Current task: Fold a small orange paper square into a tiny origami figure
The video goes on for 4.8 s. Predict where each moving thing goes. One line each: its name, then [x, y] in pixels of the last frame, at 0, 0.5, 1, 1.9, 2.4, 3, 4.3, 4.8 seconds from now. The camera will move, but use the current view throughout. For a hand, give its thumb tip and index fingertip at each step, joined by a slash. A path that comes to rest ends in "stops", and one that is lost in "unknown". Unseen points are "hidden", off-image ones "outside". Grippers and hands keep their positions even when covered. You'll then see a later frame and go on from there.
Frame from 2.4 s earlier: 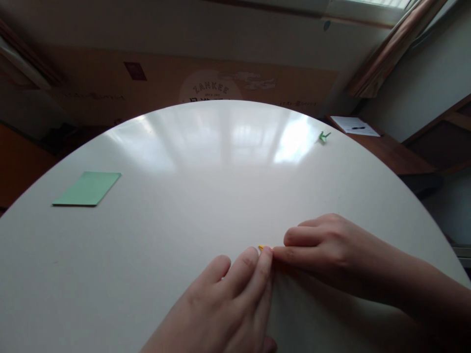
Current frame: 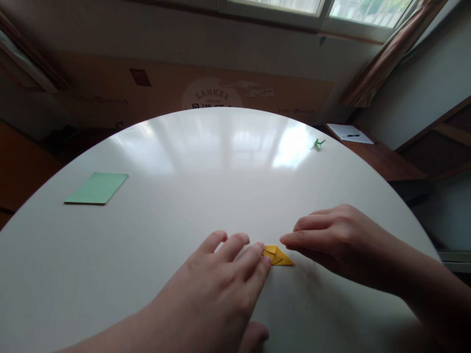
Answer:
folded orange origami paper: [276, 256] [267, 252] [272, 250] [276, 245] [274, 248] [273, 246] [258, 233] [256, 246]
left hand: [273, 321]/[270, 266] [285, 328]/[273, 265] [281, 323]/[279, 276] [259, 269]/[269, 271] [257, 287]/[270, 291] [267, 250]/[264, 230] [259, 247]/[260, 247] [248, 244]/[257, 241]

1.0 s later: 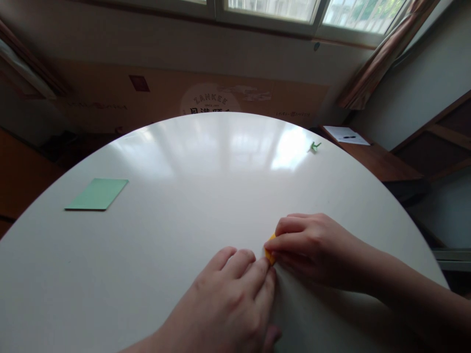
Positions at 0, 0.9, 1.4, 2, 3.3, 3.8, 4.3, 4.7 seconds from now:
folded orange origami paper: [270, 252] [274, 247] [272, 250] [271, 248] [256, 236] [255, 249] [254, 226] [251, 209]
left hand: [279, 324]/[277, 278] [257, 272]/[267, 274] [255, 289]/[268, 293] [265, 253]/[262, 233] [258, 249]/[258, 249] [247, 247]/[255, 243] [249, 234]/[253, 239] [244, 218]/[231, 178]
right hand: [277, 253]/[269, 258] [278, 253]/[271, 261] [278, 252]/[268, 259] [283, 214]/[276, 211] [269, 214]/[262, 211] [277, 229]/[269, 235] [262, 236]/[259, 243] [246, 225]/[251, 246]

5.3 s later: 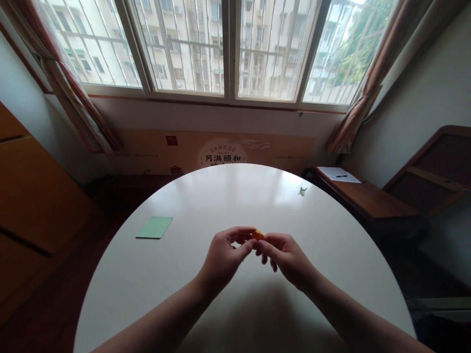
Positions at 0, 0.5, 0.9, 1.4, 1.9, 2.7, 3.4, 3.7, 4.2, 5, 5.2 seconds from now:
folded orange origami paper: [258, 235] [259, 231] [259, 234] [257, 237] [264, 236] [259, 239] [260, 242] [260, 243] [258, 243] [259, 244] [259, 247]
left hand: [257, 241]/[258, 234] [258, 243]/[261, 241] [261, 245]/[265, 246] [263, 245]/[253, 244] [262, 240]/[261, 243] [262, 239]/[259, 247] [261, 243]/[262, 250] [259, 241]/[261, 248] [258, 247]/[256, 254] stops
right hand: [256, 242]/[254, 254] [259, 241]/[254, 255] [261, 243]/[257, 258] [262, 239]/[256, 246] [266, 233]/[262, 240] [262, 240]/[256, 244] [259, 244]/[258, 249] [260, 244]/[261, 250] [260, 250]/[258, 252] [262, 251]/[263, 256] [262, 251]/[266, 255]

